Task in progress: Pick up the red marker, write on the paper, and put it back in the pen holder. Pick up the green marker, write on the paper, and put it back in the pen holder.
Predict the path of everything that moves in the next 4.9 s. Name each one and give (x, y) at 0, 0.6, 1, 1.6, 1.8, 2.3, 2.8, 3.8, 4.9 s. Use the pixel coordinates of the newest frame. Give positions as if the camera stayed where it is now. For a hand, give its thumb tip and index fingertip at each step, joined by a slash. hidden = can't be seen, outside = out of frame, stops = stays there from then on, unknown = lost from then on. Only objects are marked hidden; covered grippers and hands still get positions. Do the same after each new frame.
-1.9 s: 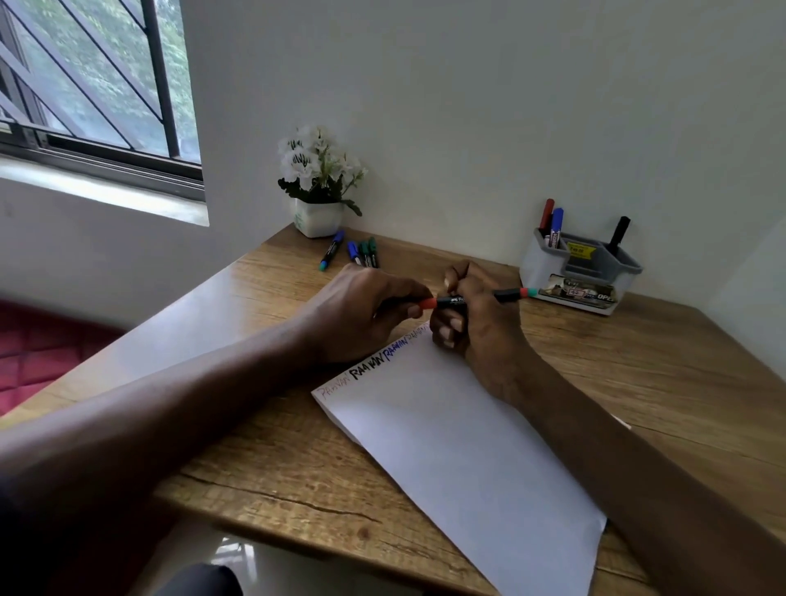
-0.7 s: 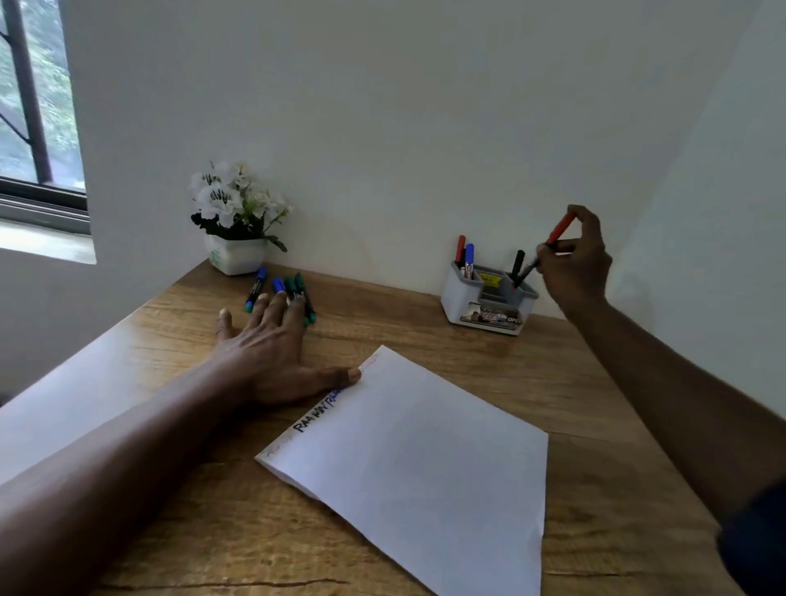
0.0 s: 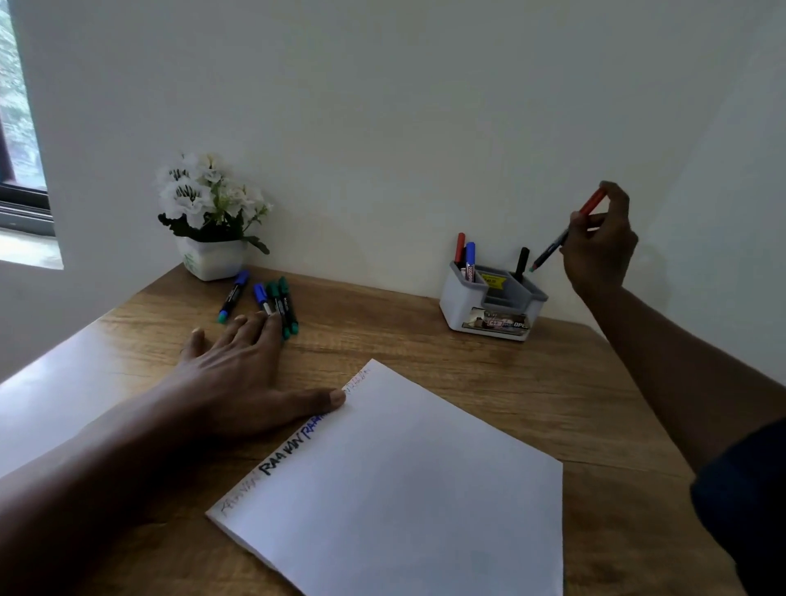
red-capped marker: (567, 232) (522, 273) stops
green marker with black barrel: (287, 306) (287, 306) (287, 306) (295, 303) (316, 280) (346, 343) (350, 337) (410, 351) (321, 466)
green marker cap: (282, 288) (282, 288) (282, 288) (287, 290) (303, 264) (320, 321) (299, 321) (290, 361) (290, 361)
right hand: (579, 215)/(603, 186) (523, 257)/(542, 207) (320, 278)/(316, 273) (287, 310)/(297, 283) (316, 291)/(322, 275) (332, 338)/(319, 343) (336, 332)/(326, 331) (373, 310)/(360, 358) (238, 506)/(257, 507)

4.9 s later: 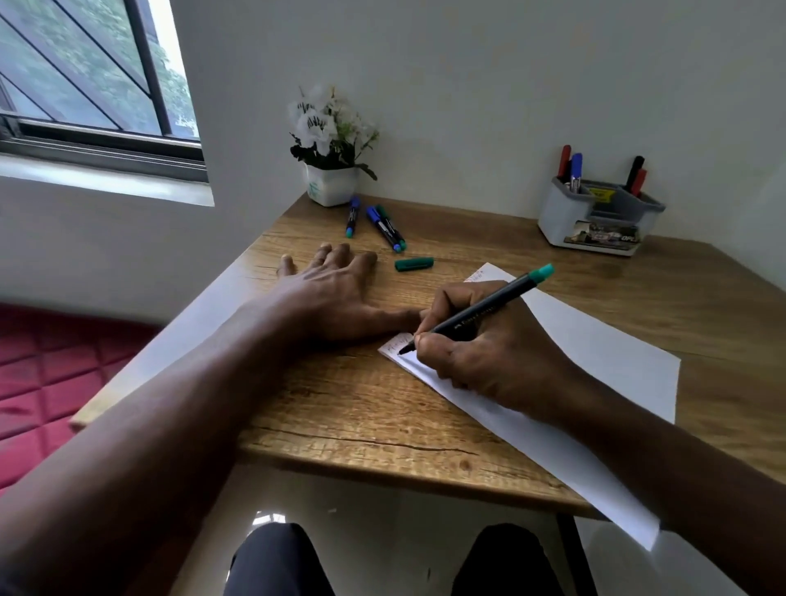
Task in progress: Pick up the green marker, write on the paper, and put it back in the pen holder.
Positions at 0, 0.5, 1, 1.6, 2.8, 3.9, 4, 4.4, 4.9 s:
green marker with black barrel: (479, 308) (476, 308) (482, 304) (480, 303) (489, 298) (544, 233) (547, 230) (537, 228) (527, 233)
green marker cap: (414, 264) (414, 264) (414, 264) (414, 264) (414, 264) (427, 266) (431, 259) (433, 241) (438, 243)
left hand: (422, 311)/(376, 251) (422, 313)/(376, 251) (425, 312)/(378, 253) (424, 311)/(377, 252) (423, 311)/(378, 253) (422, 266)/(429, 253) (428, 260)/(435, 251) (424, 246)/(432, 239) (429, 247)/(439, 236)
right hand: (409, 344)/(424, 345) (412, 342)/(424, 343) (418, 339)/(431, 340) (416, 334)/(428, 337) (421, 323)/(435, 332) (506, 206)/(474, 229) (511, 204)/(474, 229) (497, 214)/(467, 231) (484, 231)/(466, 235)

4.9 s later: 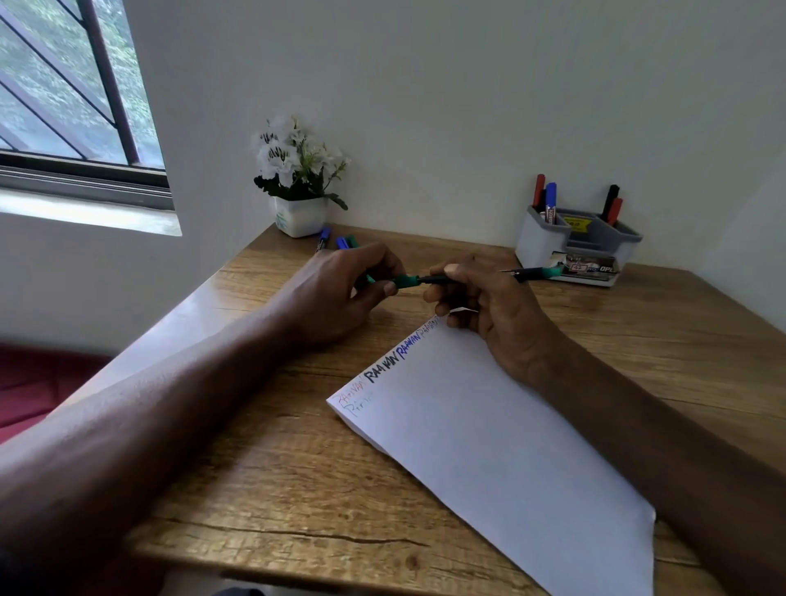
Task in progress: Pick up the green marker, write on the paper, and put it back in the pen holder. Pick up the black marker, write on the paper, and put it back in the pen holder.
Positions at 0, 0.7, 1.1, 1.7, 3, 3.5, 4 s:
green marker with black barrel: (488, 276) (460, 280) (465, 269) (538, 244) (633, 192) (624, 202) (615, 212)
green marker cap: (402, 281) (413, 278) (419, 265) (520, 201) (646, 168) (630, 187) (616, 205)
green marker cap: (357, 244) (357, 244) (357, 244) (357, 244) (357, 244) (357, 244) (377, 247)
left hand: (392, 285)/(402, 274) (401, 281)/(406, 279) (410, 264)/(414, 263) (423, 321)/(417, 274) unknown
right hand: (448, 269)/(430, 274) (473, 245)/(435, 274) (464, 239)/(436, 260) (534, 231)/(524, 216) (620, 195)/(634, 203) (581, 179)/(573, 166) (401, 257)/(370, 242)

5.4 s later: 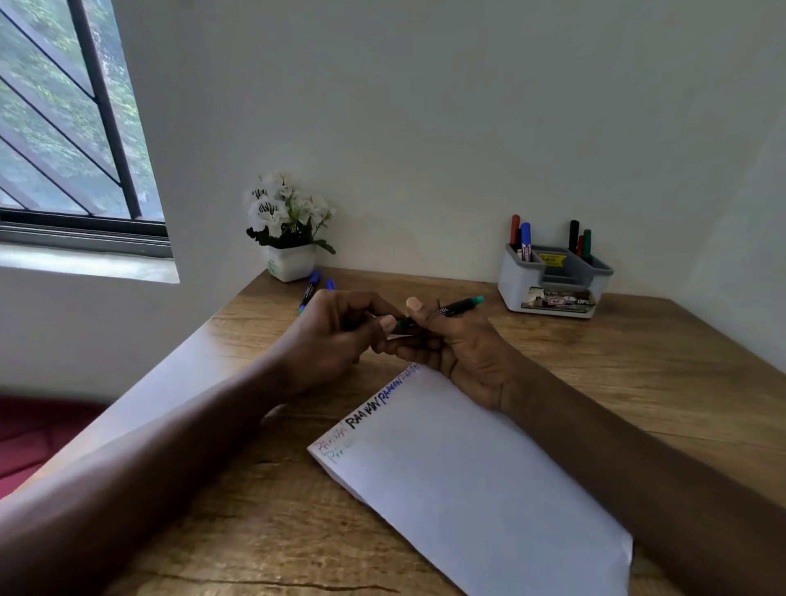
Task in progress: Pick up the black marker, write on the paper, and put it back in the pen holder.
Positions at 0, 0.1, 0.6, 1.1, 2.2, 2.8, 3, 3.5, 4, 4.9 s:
green marker with black barrel: (430, 316) (435, 315) (474, 295) (464, 297) (423, 368) (424, 363) (420, 365) (425, 363) (424, 360) (423, 354)
white paper with writing: (479, 479) (479, 479) (479, 479) (479, 479) (480, 434) (479, 442) stops
left hand: (388, 322)/(401, 326) (382, 320)/(404, 320) (384, 328)/(392, 313) (400, 333)/(383, 304) (386, 369)/(344, 309) stops
right hand: (409, 302)/(396, 320) (413, 303)/(399, 318) (465, 268)/(459, 291) (470, 269)/(430, 291) (381, 408)/(377, 405) (375, 410)/(386, 413) (376, 410)/(380, 409) (378, 408)/(380, 404) (380, 403)/(383, 402) (378, 396)/(382, 398)

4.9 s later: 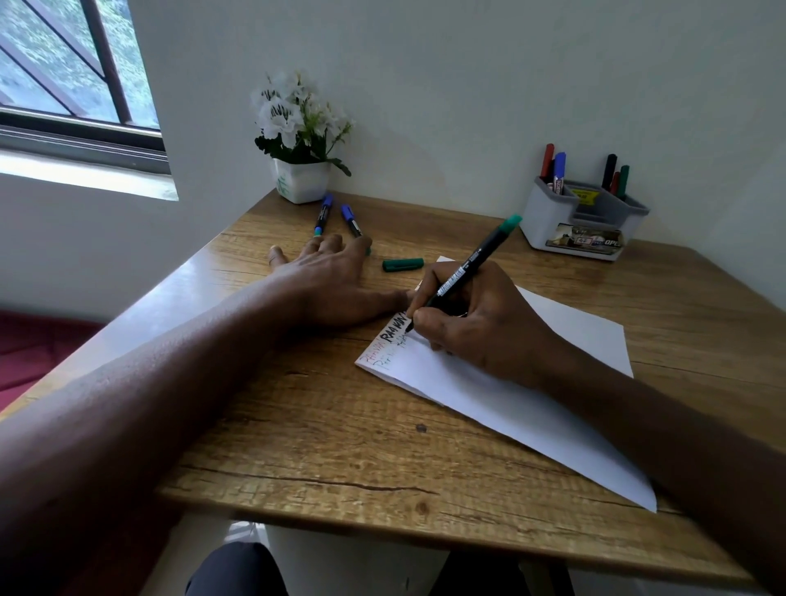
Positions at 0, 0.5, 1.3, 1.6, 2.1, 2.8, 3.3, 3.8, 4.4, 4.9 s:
green marker with black barrel: (464, 273) (466, 271) (531, 249) (525, 250) (511, 243) (492, 250) (498, 243) (531, 226) (700, 108) (638, 167)
green marker cap: (403, 264) (403, 264) (403, 264) (408, 263) (410, 240) (434, 253) (431, 240) (522, 184) (741, 59) (644, 154)
left hand: (411, 291)/(370, 233) (409, 291)/(371, 234) (410, 257)/(399, 210) (416, 260)/(416, 242) (413, 247)/(419, 232) (434, 260)/(431, 252) (446, 242)/(436, 244) (431, 286)/(426, 257) (439, 277)/(426, 264) (434, 273)/(429, 261)
right hand: (408, 316)/(414, 318) (410, 312)/(415, 314) (481, 239)/(454, 245) (475, 241)/(466, 243) (480, 238)/(463, 237) (462, 244)/(456, 255) (463, 229)/(441, 235) (539, 192)/(514, 184) (697, 106)/(751, 31) (627, 176)/(645, 137)

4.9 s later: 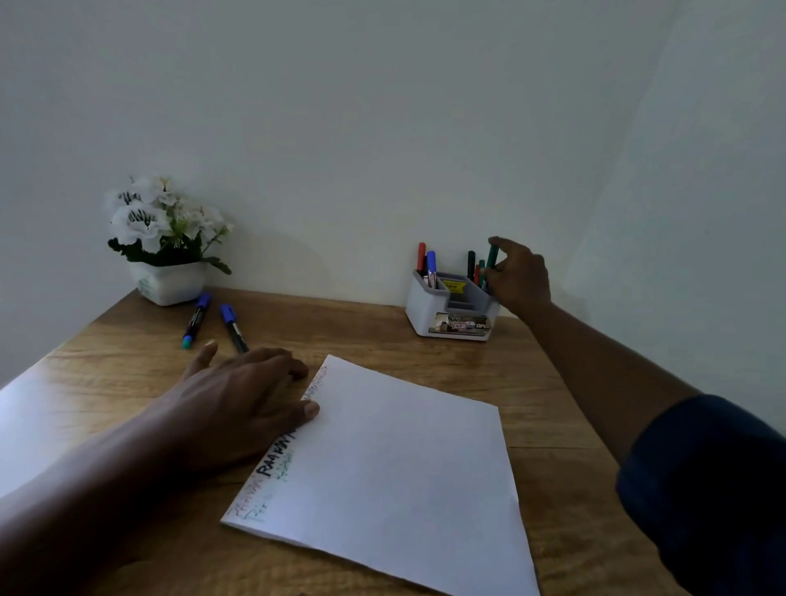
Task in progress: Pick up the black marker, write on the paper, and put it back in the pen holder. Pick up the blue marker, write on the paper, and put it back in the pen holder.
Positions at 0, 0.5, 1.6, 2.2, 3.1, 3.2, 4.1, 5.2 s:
blue marker with black barrel: (235, 332) (235, 332) (233, 335) (307, 371) (379, 369) (379, 378) (388, 350) (360, 409)
green marker cap: (493, 254) (484, 268) stops
blue marker cap: (228, 313) (228, 313) (220, 317) (280, 340) (261, 340) (258, 338) (281, 330) (283, 347)
left hand: (310, 399)/(315, 366) (312, 398)/(317, 366) (270, 399)/(220, 342) (290, 373)/(280, 300) (257, 344)/(264, 325) (258, 344)/(257, 323) (293, 330)/(281, 320) (294, 406)/(225, 356)
right hand: (483, 270)/(491, 240) (498, 281)/(497, 231) (242, 333)/(252, 321) (304, 355)/(299, 365) (353, 348)/(331, 365) (349, 356)/(319, 324) (338, 345)/(344, 322) (319, 419)/(314, 411)

